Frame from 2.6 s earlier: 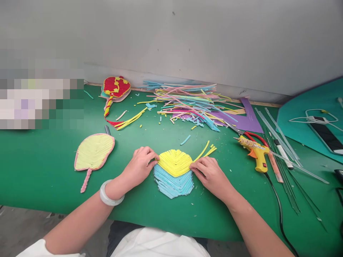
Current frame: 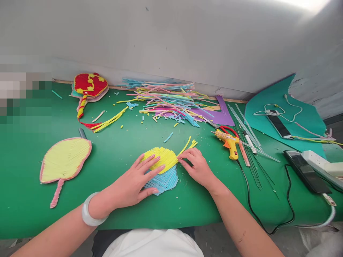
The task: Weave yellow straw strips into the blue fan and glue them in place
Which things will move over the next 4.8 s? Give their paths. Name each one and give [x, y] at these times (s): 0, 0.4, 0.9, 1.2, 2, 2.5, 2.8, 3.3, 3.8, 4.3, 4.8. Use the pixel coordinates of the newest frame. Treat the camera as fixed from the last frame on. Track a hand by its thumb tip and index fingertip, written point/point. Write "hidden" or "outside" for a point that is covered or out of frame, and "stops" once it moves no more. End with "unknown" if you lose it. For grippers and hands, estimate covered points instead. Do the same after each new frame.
left hand: [156, 186]/[165, 168] [133, 155]/[130, 158] [157, 176]/[163, 157] [156, 175]/[160, 158] [156, 171]/[160, 153] [133, 155]/[131, 158] [150, 175]/[155, 172] [145, 166]/[150, 161] [152, 174]/[157, 153] [154, 182]/[159, 158] [161, 185]/[166, 160]
right hand: [180, 159]/[177, 159] [188, 152]/[185, 152] [189, 151]/[186, 152] [189, 151]/[186, 152] [189, 150]/[186, 152] [187, 152]/[189, 155] [184, 152]/[186, 156] [190, 149]/[188, 155] [174, 168]/[173, 148] [163, 182]/[162, 157] [187, 154]/[185, 137]

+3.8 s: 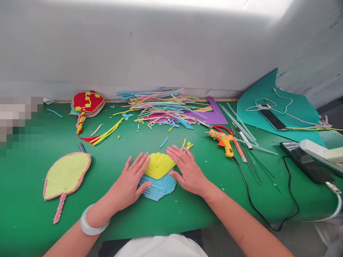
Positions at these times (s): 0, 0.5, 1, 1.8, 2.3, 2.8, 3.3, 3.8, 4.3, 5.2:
left hand: [149, 180]/[152, 159] [153, 187]/[155, 164] [159, 190]/[161, 165] [161, 197]/[167, 173] [161, 197]/[168, 174] [161, 197]/[168, 174] [161, 197]/[168, 175] [161, 198]/[168, 175] [136, 167]/[141, 153] [139, 167]/[139, 152]
right hand: [169, 172]/[167, 152] [161, 187]/[158, 162] [180, 157]/[177, 140] [177, 163]/[174, 165] [177, 162]/[174, 164] [177, 163]/[174, 164] [176, 162]/[173, 163] [176, 163]/[173, 164] [171, 170]/[164, 156] [162, 189]/[154, 169]

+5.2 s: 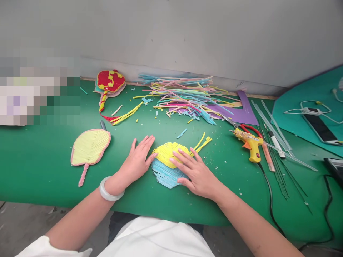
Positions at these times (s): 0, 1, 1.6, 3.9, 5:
left hand: [155, 153]/[156, 138] [172, 168]/[175, 147] [150, 148]/[152, 137] [144, 149]/[147, 141] [156, 177]/[162, 168]
right hand: [176, 179]/[170, 158] [183, 164]/[183, 143] [210, 145]/[206, 141] unknown

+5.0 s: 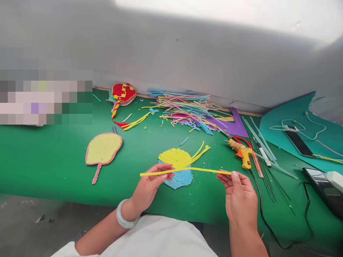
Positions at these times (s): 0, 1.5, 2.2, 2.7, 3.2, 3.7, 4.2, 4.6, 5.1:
long yellow pipe-cleaner strip: [188, 168] [192, 188] [194, 180] stops
left hand: [168, 173]/[171, 167] [173, 185]/[182, 185] [159, 174]/[164, 169] [168, 180]/[171, 172] [172, 182]/[171, 170] stops
right hand: [233, 171]/[232, 174] [186, 186]/[183, 186] [186, 176]/[184, 177] [180, 175]/[180, 176] stops

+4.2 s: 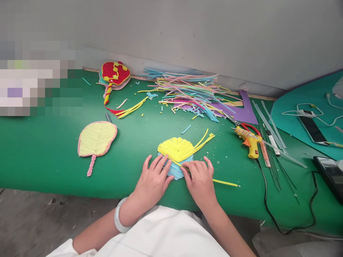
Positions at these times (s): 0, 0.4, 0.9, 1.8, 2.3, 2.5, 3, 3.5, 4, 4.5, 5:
long yellow pipe-cleaner strip: [195, 174] [194, 174] [193, 173] [191, 162] [190, 160] [190, 160] [188, 157] stops
left hand: [172, 174]/[172, 162] [172, 174]/[173, 161] [172, 174]/[173, 161] [172, 173]/[173, 162] [172, 173]/[173, 161] [172, 173]/[173, 161] [172, 173]/[173, 161] [171, 173]/[173, 160] [171, 173]/[173, 160] [171, 173]/[173, 160] [167, 171]/[168, 154]
right hand: [183, 167]/[182, 167] [184, 167]/[182, 168] [183, 164]/[181, 167] [183, 160]/[182, 164] [183, 160]/[181, 164] [182, 160]/[180, 164] [182, 160]/[180, 164] [193, 156]/[193, 157] [197, 151]/[198, 153] [197, 150]/[199, 151] [213, 140]/[208, 141]

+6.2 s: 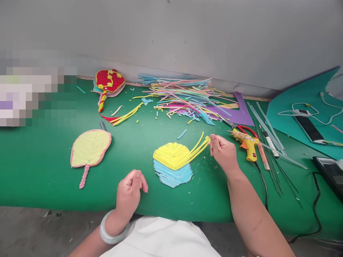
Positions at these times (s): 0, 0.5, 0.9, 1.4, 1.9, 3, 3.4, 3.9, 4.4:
left hand: [140, 170]/[141, 186] [149, 171]/[151, 166] [147, 163]/[146, 167] [150, 157]/[150, 159] [149, 158]/[150, 162] [141, 149]/[141, 148] [140, 143]/[140, 141] [153, 156]/[157, 143] [184, 195]/[188, 183]
right hand: [211, 135]/[211, 151] [210, 135]/[210, 150] [211, 135]/[212, 151] [209, 137]/[211, 153] [207, 137]/[210, 153] [208, 137]/[209, 153] [210, 136]/[211, 152] [282, 156]/[278, 155] unknown

